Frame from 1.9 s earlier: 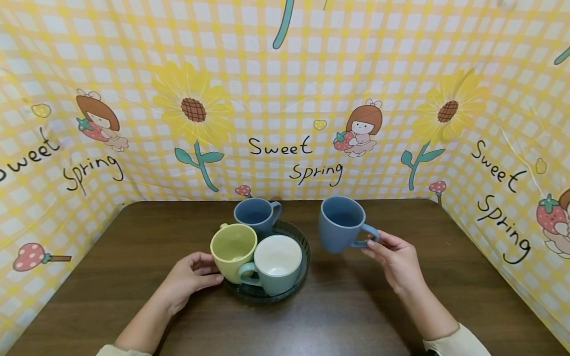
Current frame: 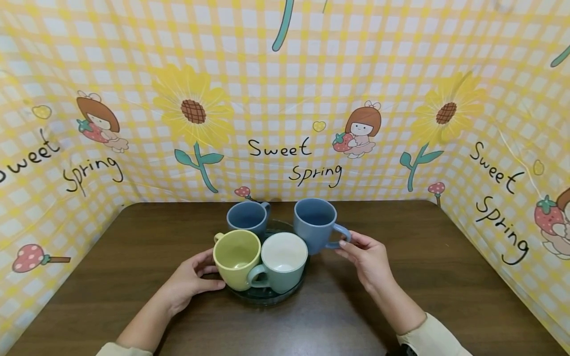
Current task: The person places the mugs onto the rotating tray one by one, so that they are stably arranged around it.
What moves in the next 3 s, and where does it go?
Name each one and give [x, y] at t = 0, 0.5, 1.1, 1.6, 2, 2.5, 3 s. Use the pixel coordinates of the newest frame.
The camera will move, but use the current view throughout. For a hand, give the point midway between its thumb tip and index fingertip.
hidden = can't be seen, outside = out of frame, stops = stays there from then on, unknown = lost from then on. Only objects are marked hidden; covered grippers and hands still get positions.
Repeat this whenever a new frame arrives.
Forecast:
blue mug: [314, 224] [306, 220] [296, 217] [289, 217] [285, 220] stops
right hand: [331, 237] [323, 234] [312, 230] [306, 230] [303, 234] [302, 237] [299, 242]

